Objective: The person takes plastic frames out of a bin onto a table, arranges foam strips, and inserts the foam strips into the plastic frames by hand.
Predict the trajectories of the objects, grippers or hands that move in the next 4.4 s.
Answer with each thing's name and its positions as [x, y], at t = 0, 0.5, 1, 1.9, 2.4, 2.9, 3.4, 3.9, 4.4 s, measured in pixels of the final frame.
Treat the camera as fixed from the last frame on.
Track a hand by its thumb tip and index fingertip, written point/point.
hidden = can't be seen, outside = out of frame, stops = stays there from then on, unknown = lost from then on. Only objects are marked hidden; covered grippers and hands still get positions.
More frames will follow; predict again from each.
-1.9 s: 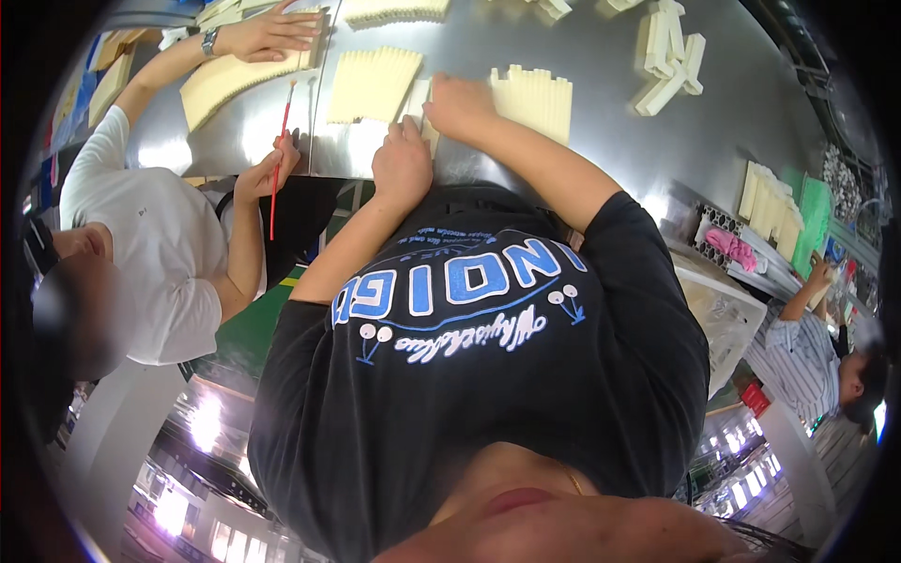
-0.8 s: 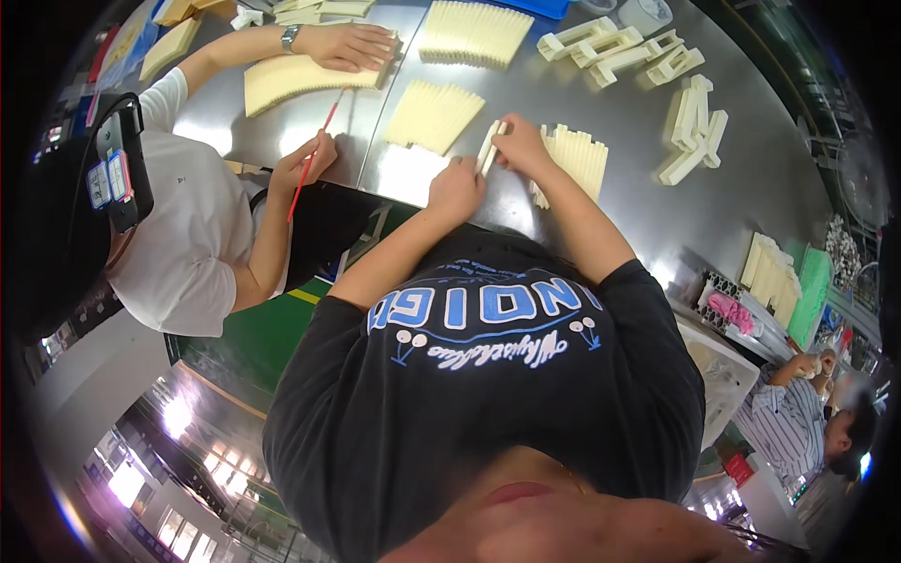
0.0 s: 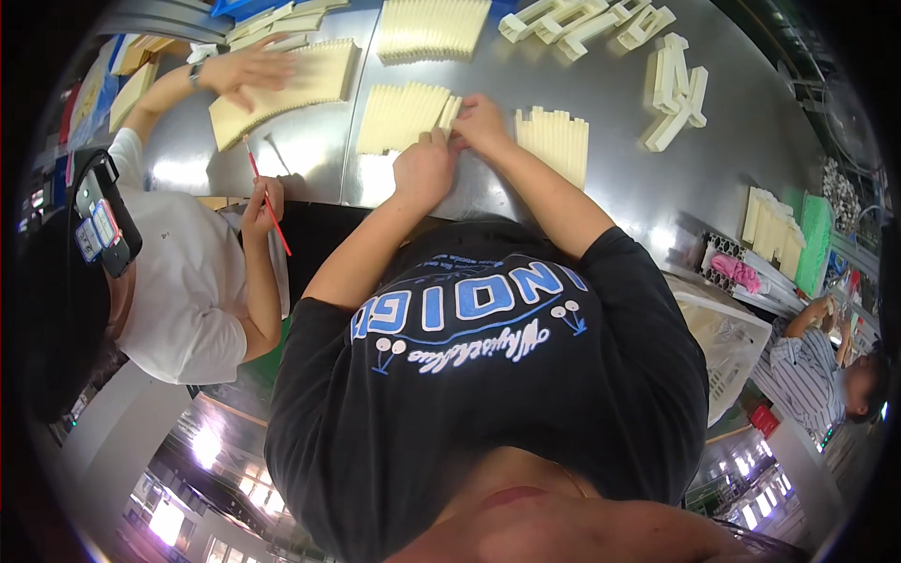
group of cream foam strips: [401, 117] [424, 114] [477, 122] [469, 126] [473, 121] [473, 121] [462, 128] stops
group of cream foam strips: [555, 142] [555, 142] [546, 139] [543, 150] [538, 150] stops
left hand: [457, 152]/[438, 139] [440, 140]/[389, 90] [487, 155]/[439, 102] [503, 178]/[520, 105] [500, 173]/[524, 102] [507, 151]/[523, 89] [440, 145]/[417, 114] [447, 141]/[417, 110] [451, 147]/[409, 109]
right hand: [457, 122]/[463, 105] [492, 120]/[507, 93] [556, 160]/[581, 143] [551, 113]/[547, 90] [556, 128]/[561, 114] [553, 141]/[568, 121] [467, 110]/[463, 86] [563, 114]/[579, 96] [548, 156]/[567, 150]

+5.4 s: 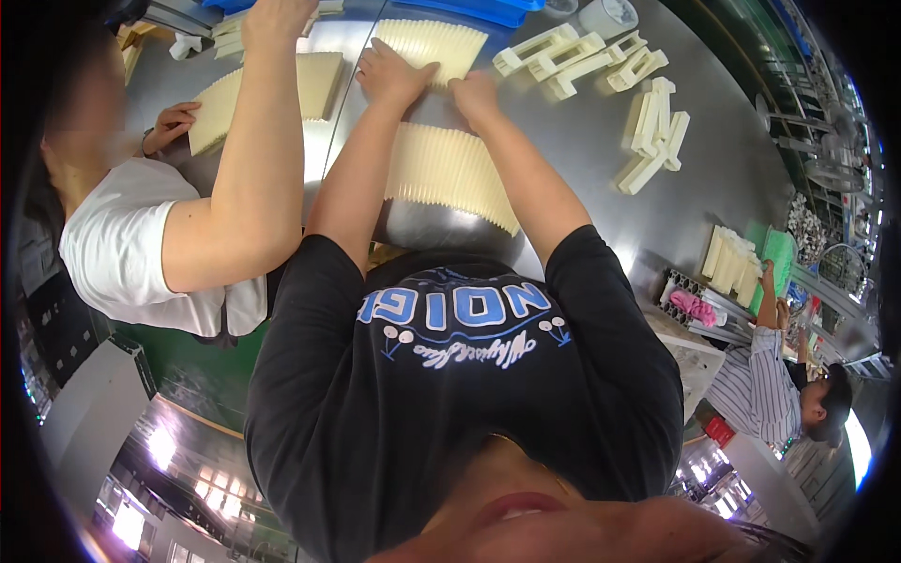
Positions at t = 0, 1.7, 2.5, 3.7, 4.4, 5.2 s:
group of cream foam strips: [420, 162] [420, 162] [420, 162] [442, 160] [445, 157] [491, 132]
group of cream foam strips: [486, 183] [486, 183] [486, 183] [486, 183] [486, 183] [553, 165]
group of cream foam strips: [432, 49] [340, 172] [342, 160] [362, 153] [354, 148] [407, 108]
left hand: [434, 67]/[372, 42] [355, 199]/[297, 183] [353, 187]/[297, 157] [385, 205]/[336, 153] [391, 197]/[350, 149] [433, 151]/[400, 102]
right hand: [450, 81]/[451, 82] [361, 202]/[383, 189] [357, 205]/[385, 178] [432, 146]/[448, 111] [398, 147]/[394, 109] [541, 167]/[583, 160]

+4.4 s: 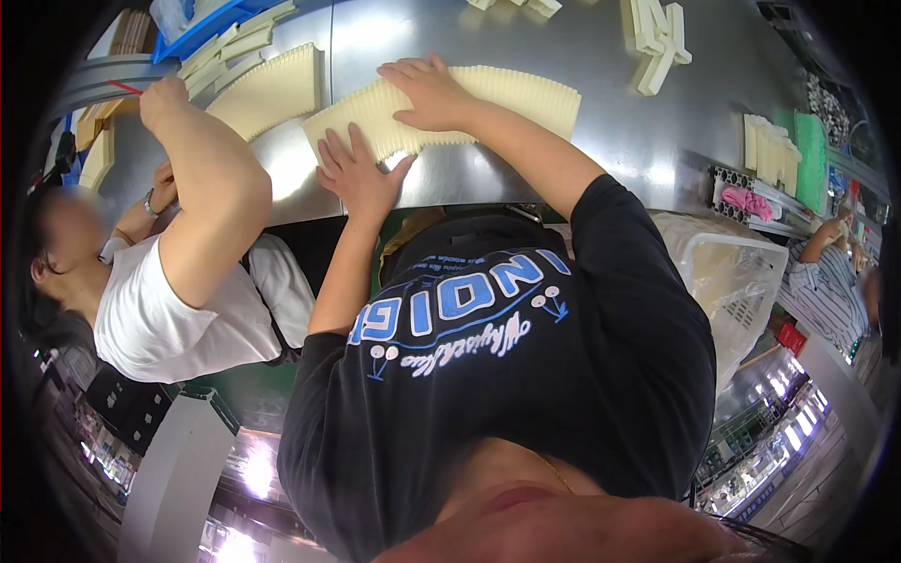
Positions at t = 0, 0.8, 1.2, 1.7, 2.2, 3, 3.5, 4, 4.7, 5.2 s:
group of cream foam strips: [453, 104] [492, 69] [464, 25] [485, 23] [485, 23] [485, 23] [485, 23] [488, 30] [463, 23] [365, 54]
group of cream foam strips: [541, 107] [565, 83] [546, 38] [558, 41] [558, 41] [558, 41] [558, 41] [554, 52] [536, 41] [425, 49]
group of cream foam strips: [358, 124] [397, 70] [379, 40] [384, 40] [384, 40] [384, 40] [384, 40] [380, 41] [358, 41] [279, 94]
long row of foam strips: [258, 94] [258, 94] [258, 94] [255, 78] [247, 105] [302, 151] [487, 133] [507, 139] stops
left hand: [410, 159]/[353, 125] [439, 103]/[389, 65] [424, 62]/[379, 30] [299, 84]/[292, 89] [223, 133]/[204, 145] [282, 187]/[241, 198] [433, 193]/[404, 150] [372, 84]/[361, 65] [373, 65]/[322, 64] [273, 128]/[270, 117]
right hand: [402, 109]/[385, 75] [554, 90]/[595, 73] [549, 45]/[587, 31] [345, 34]/[334, 15] [327, 42]/[323, 27] [363, 155]/[363, 114] [568, 148]/[586, 132] [566, 37]/[586, 35] [549, 36]/[572, 28] [436, 45]/[455, 25]

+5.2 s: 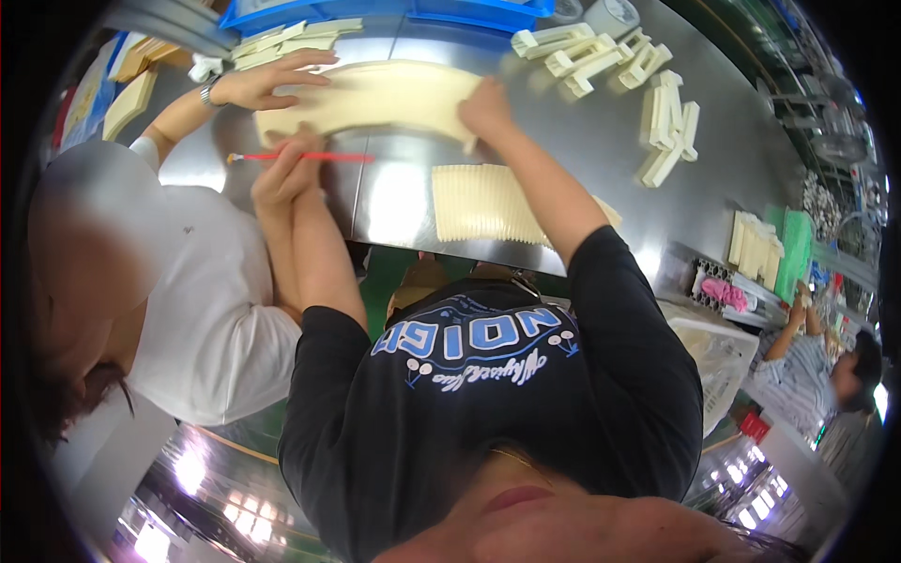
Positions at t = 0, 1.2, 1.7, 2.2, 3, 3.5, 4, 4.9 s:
group of cream foam strips: [398, 94] [332, 107] stops
group of cream foam strips: [455, 104] [385, 111] stops
group of cream foam strips: [310, 110] [238, 136] stops
long row of foam strips: [512, 204] [565, 202] [578, 213] stops
white plastic frame: [660, 165] [660, 165] [667, 151] [660, 150] [669, 159] [675, 157] [686, 158] [692, 153]
cream foam strip: hidden hidden [645, 237] [651, 231] [676, 199] [678, 189] [683, 186] [681, 160]
left hand: [293, 141]/[293, 130] [491, 208]/[472, 190] [651, 155]/[638, 137] [651, 156]/[642, 157] [641, 164]/[637, 167] [633, 151]/[639, 152] [641, 147]/[645, 147] [665, 178]/[656, 157]
right hand: [463, 101]/[485, 85] [629, 231]/[625, 231] [642, 228]/[650, 220] [650, 225]/[649, 224] [661, 178]/[649, 173] [660, 177]/[680, 160] [666, 176]/[689, 160] [664, 170]/[673, 150]

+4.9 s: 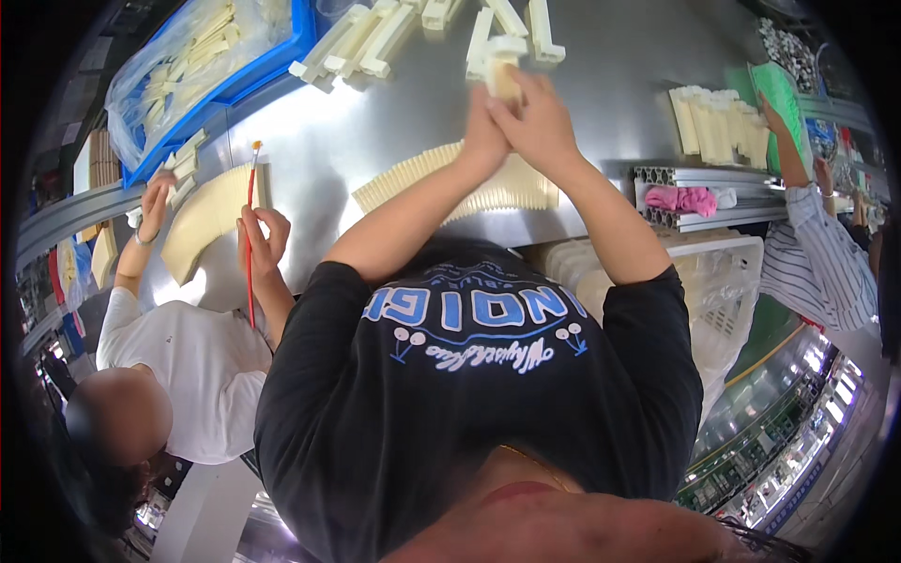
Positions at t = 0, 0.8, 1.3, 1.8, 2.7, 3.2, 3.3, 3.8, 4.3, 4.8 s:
white plastic frame: [504, 68] [680, 109] stops
white plastic frame: [479, 41] [457, 59] [483, 51] [489, 81] [534, 69] [627, 98] [635, 98] [658, 112] stops
white plastic frame: [542, 30] [542, 30] [542, 30] [542, 30] [542, 30] [542, 30] [542, 30] [533, 34] [459, 91] [482, 79]
cream foam strip: [505, 80] [681, 119] stops
cream foam strip: hidden [549, 177] [560, 138] [505, 115] [534, 77] [629, 104] [637, 105] [659, 119] stops
cream foam strip: hidden hidden hidden hidden hidden hidden hidden [538, 174] [543, 168] [546, 143]
left hand: [516, 107]/[502, 88] [466, 73]/[448, 64] [481, 56]/[467, 54] [480, 83]/[494, 85] [523, 92]/[530, 93] [492, 84]/[495, 84] [498, 79]/[500, 75] [546, 77]/[546, 58] [466, 98]/[477, 81] [476, 64]/[490, 70]
right hand: [498, 102]/[502, 73] [559, 170]/[569, 150] [561, 133]/[562, 138] [506, 111]/[526, 77] [533, 105]/[540, 89] [625, 101]/[634, 89] [630, 104]/[640, 96] [539, 164]/[549, 164] [545, 165]/[553, 146] [545, 129]/[539, 133]

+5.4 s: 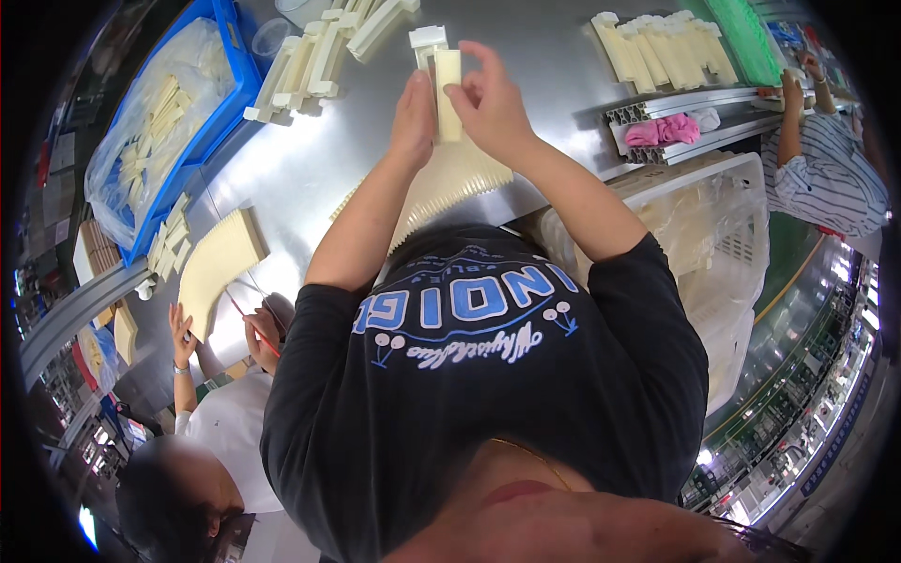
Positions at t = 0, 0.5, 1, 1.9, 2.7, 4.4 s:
white plastic frame: [428, 70] [434, 59] [439, 59] [607, 53] [618, 60] [618, 60]
white plastic frame: [380, 25] [380, 25] [380, 25] [394, 14] [415, 48] [594, 58]
cream foam strip: [448, 94] [449, 86] [456, 79] [610, 60] [621, 67] [621, 67]
cream foam strip: hidden hidden hidden [508, 146] [508, 121] [593, 68]
left hand: [417, 73]/[441, 69] [419, 70]/[437, 56] [421, 66]/[447, 59] [399, 39]/[384, 14] [409, 58]/[409, 57] [394, 47]/[383, 19]
right hand: [450, 88]/[463, 52] [450, 89]/[466, 45] [455, 83]/[470, 39] [587, 61]/[594, 53] [512, 122]/[513, 117] [580, 66]/[587, 54]

